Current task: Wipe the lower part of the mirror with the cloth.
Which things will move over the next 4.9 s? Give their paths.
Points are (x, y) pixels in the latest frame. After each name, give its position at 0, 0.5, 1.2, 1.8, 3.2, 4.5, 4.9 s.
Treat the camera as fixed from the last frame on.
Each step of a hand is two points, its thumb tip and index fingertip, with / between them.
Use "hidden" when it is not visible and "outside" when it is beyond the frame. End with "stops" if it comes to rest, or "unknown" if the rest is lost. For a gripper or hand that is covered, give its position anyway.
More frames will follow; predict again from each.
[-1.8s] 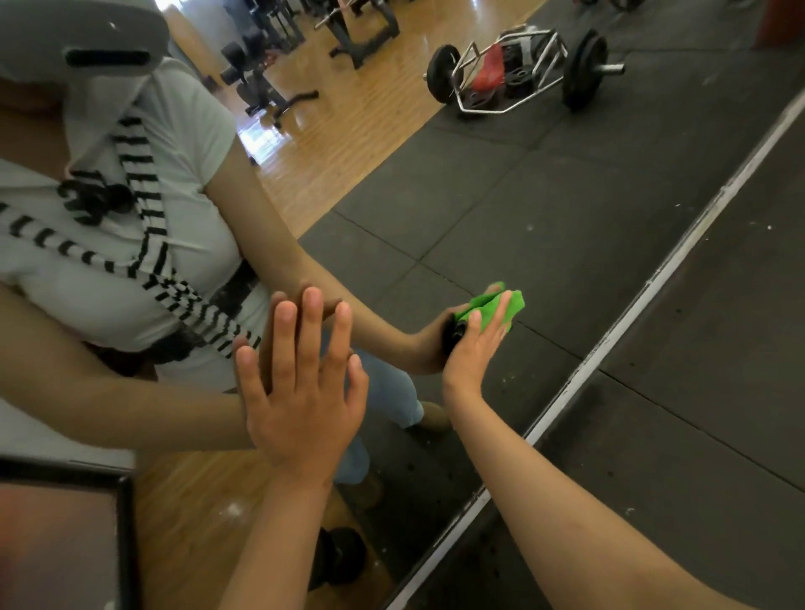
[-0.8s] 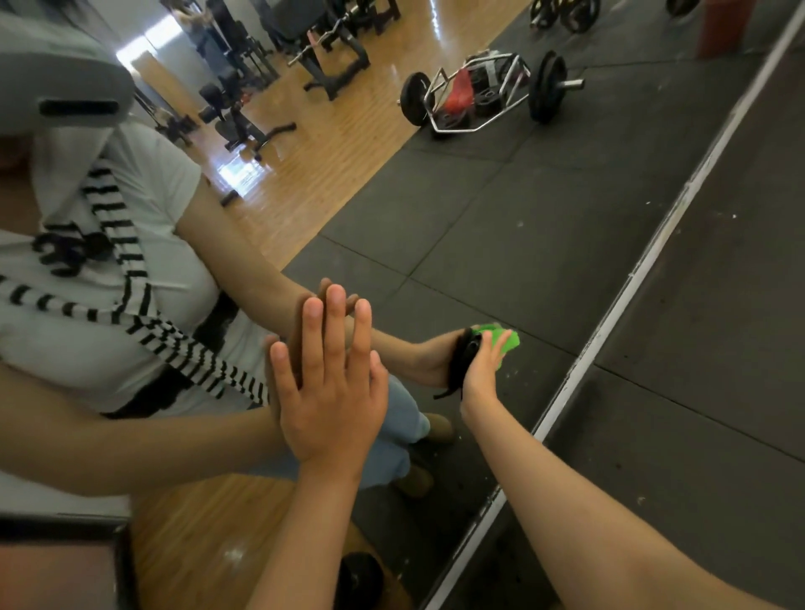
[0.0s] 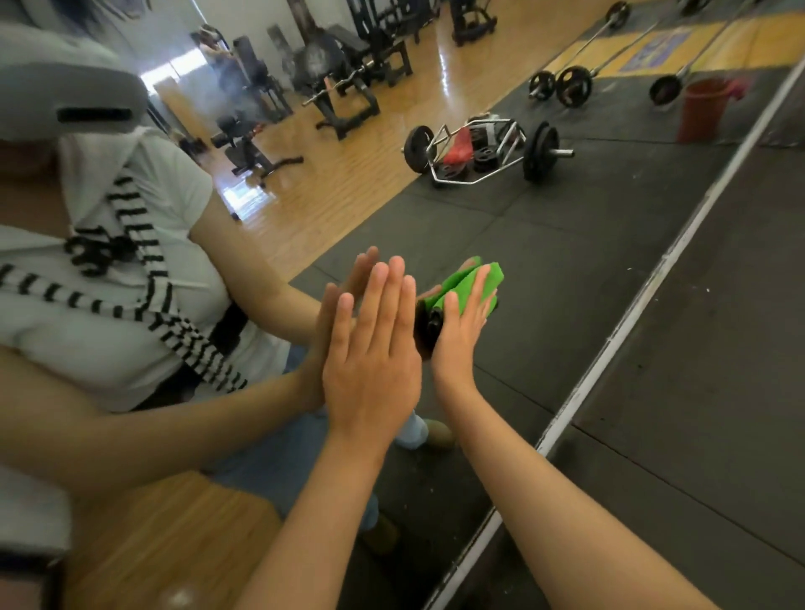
green cleaning cloth: (467, 292) (550, 264) (520, 308) (505, 258) (584, 143) (591, 151) (593, 227)
left hand: (402, 323)/(396, 265) (448, 282)/(452, 226) (455, 288)/(465, 228) (472, 290)/(467, 232) (525, 219)/(544, 169) (540, 223)/(547, 166) (563, 179)/(575, 128)
right hand: (452, 289)/(485, 265) (545, 253)/(563, 252) (514, 300)/(533, 295) (490, 258)/(518, 232) (573, 142)/(592, 120) (587, 140)/(604, 133) (593, 219)/(608, 220)

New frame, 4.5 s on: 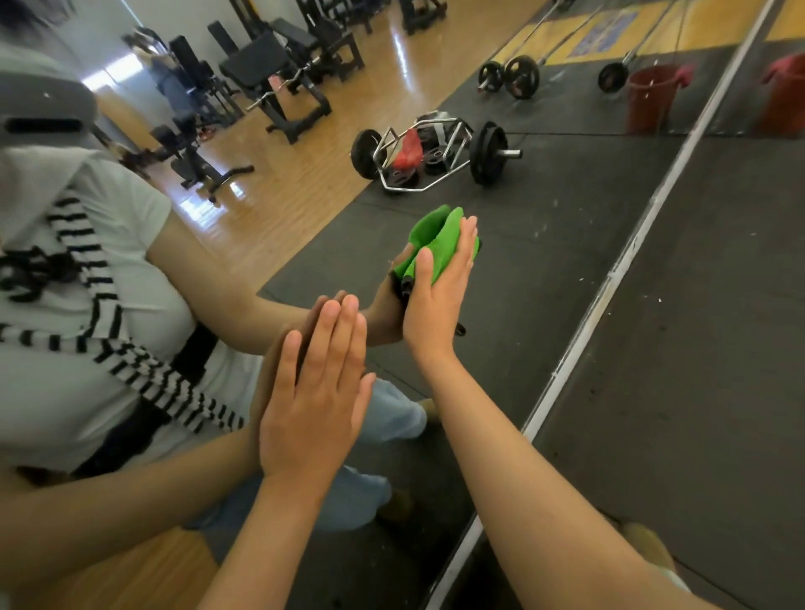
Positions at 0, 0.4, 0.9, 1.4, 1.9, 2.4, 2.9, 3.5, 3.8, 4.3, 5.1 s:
green cleaning cloth: (443, 250) (488, 305) (507, 220) (553, 214) (544, 222) (516, 261) (547, 174) (570, 228) (575, 177) (580, 144) (608, 59)
left hand: (370, 366)/(355, 305) (404, 295)/(403, 238) (466, 247)/(479, 179) (467, 236)/(470, 186) (472, 235)/(475, 182) (480, 239)/(474, 179) (528, 185)/(531, 127) (539, 168)/(542, 122) (539, 169)/(541, 120) (548, 163)/(547, 116) (597, 83)/(605, 29)
right hand: (427, 245)/(462, 220) (483, 298)/(506, 292) (505, 215)/(529, 198) (549, 207)/(566, 204) (542, 215)/(557, 213) (515, 251)/(530, 243) (539, 172)/(556, 154) (574, 215)/(581, 224) (577, 159)/(589, 170) (576, 137)/(589, 128) (605, 50)/(619, 37)

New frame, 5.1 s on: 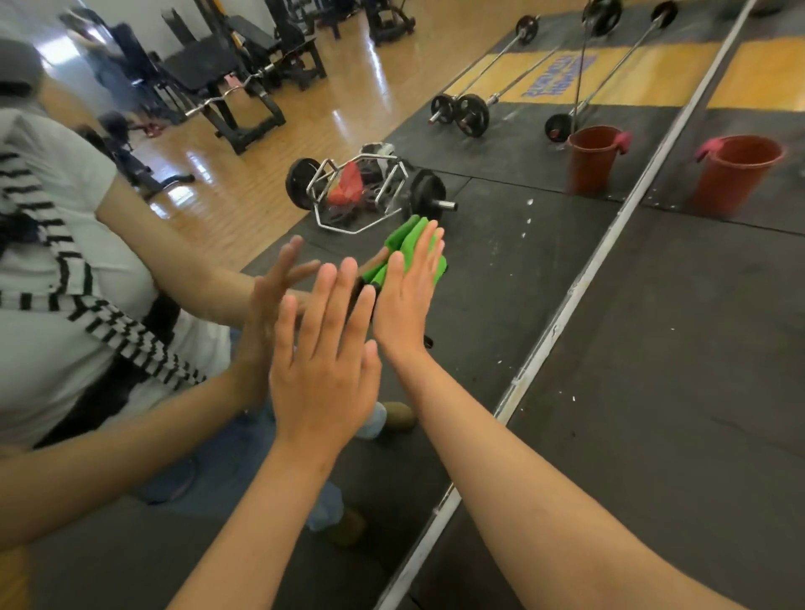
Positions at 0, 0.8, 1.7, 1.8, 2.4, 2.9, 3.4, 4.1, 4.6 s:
green cleaning cloth: (413, 255) (458, 251) (414, 220) (406, 223) (396, 215) (471, 203) (510, 245) (534, 220) (536, 179)
left hand: (356, 329)/(353, 268) (374, 282)/(369, 228) (367, 276)/(336, 204) (354, 271)/(327, 201) (347, 269)/(332, 208) (455, 221)/(436, 157) (475, 200)/(480, 141) stops
right hand: (400, 251)/(432, 223) (450, 248)/(471, 227) (404, 219)/(434, 177) (390, 227)/(421, 185) (381, 215)/(406, 170) (462, 204)/(486, 171) (512, 237)/(524, 232) (533, 213)/(549, 210) (536, 171)/(553, 163)

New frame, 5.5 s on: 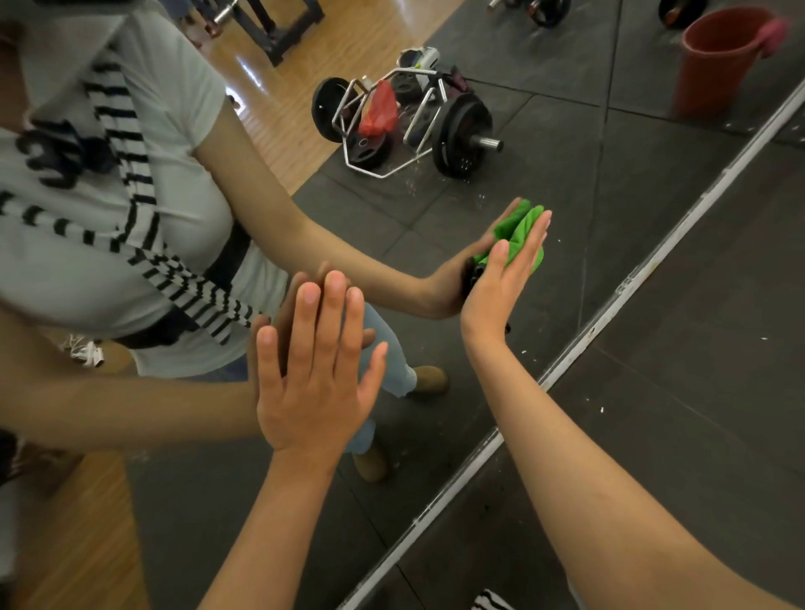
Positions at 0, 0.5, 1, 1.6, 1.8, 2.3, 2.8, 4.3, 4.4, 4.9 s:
green cleaning cloth: (517, 244) (516, 269) (520, 266) (528, 267) (529, 272) (512, 281) (535, 256) (541, 273) (571, 239) (553, 270)
left hand: (375, 333)/(344, 284) (370, 332)/(339, 279) (428, 301)/(428, 248) (461, 308)/(448, 265) (464, 323)/(447, 294) (462, 329)/(447, 301) (464, 328)/(447, 303) (455, 324)/(442, 299) (454, 323)/(442, 299) (461, 324)/(443, 299)
right hand: (505, 242)/(541, 217) (505, 257)/(541, 238) (514, 256)/(548, 233) (519, 260)/(549, 230) (510, 274)/(545, 234) (494, 296)/(492, 268) (514, 267)/(518, 243) (522, 285)/(518, 266) (551, 248)/(559, 221) (538, 278)/(534, 268)

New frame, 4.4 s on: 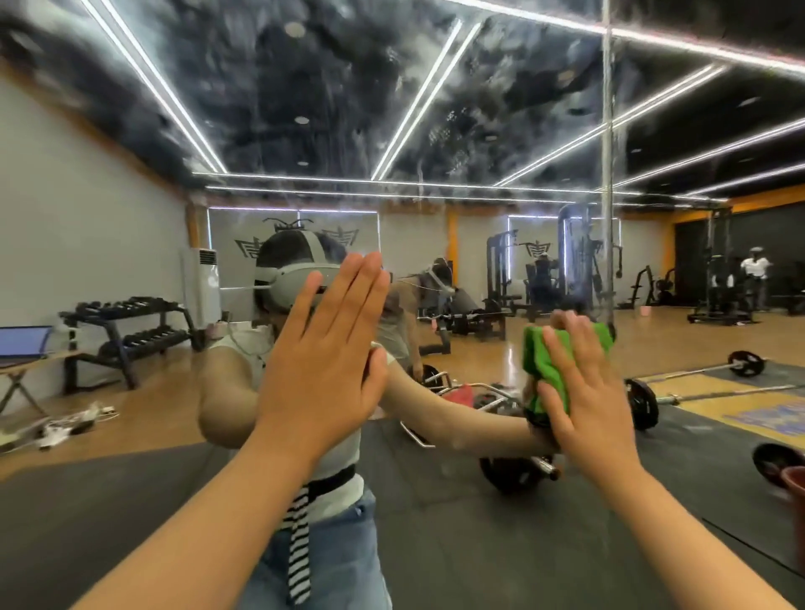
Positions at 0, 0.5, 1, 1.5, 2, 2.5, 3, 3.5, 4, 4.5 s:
green cleaning cloth: (566, 361) (539, 419) (528, 424) (489, 463) (513, 499) (537, 523) (452, 591) (440, 493) (451, 449) (340, 467)
left hand: (373, 341)/(375, 263) (379, 340)/(377, 265) (371, 427)/(371, 352) (357, 449)/(361, 375) (360, 448)/(361, 372) (362, 448)/(362, 372) (359, 445)/(361, 371) (358, 444)/(362, 373) (318, 458)/(322, 380) (278, 462)/(283, 384)
right hand: (540, 374)/(549, 319) (519, 438)/(510, 387) (495, 435)/(506, 378) (460, 480)/(461, 424) (486, 513)/(487, 460) (511, 533)/(523, 480) (423, 601)/(440, 538) (412, 514)/(422, 453) (424, 463)/(430, 404) (322, 503)/(298, 446)

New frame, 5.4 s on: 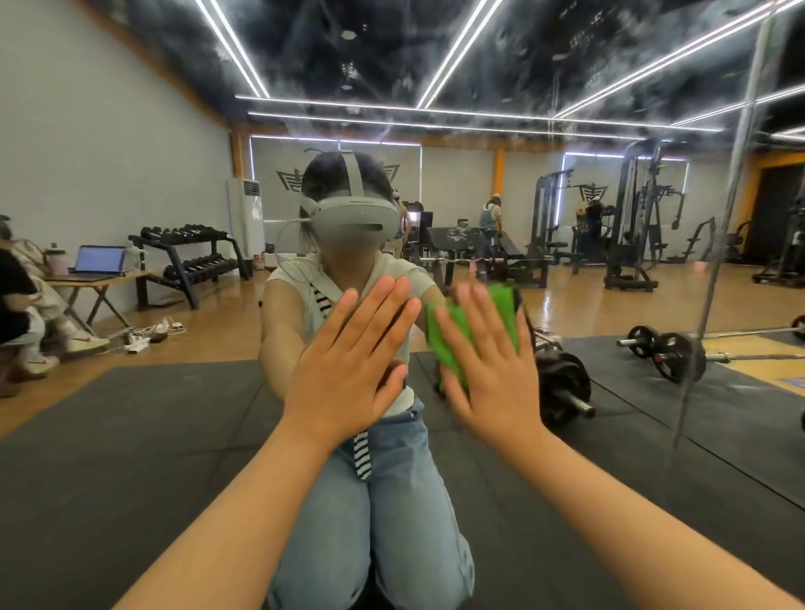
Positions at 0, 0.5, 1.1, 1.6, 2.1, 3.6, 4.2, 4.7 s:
green cleaning cloth: (472, 327) (464, 311) (467, 415) (492, 442) (485, 450) (517, 316) (426, 253) (345, 315)
left hand: (401, 350)/(409, 287) (400, 351)/(407, 287) (400, 351)/(407, 286) (404, 350)/(410, 287) (403, 351)/(405, 287) (406, 352)/(404, 288) (231, 353)/(228, 278) (241, 363)/(232, 286)
right hand: (444, 352)/(444, 297) (437, 334)/(438, 280) (449, 446)/(432, 402) (470, 464)/(461, 417) (468, 482)/(452, 432) (496, 333)/(494, 282) (399, 271)/(403, 205) (321, 329)/(321, 269)

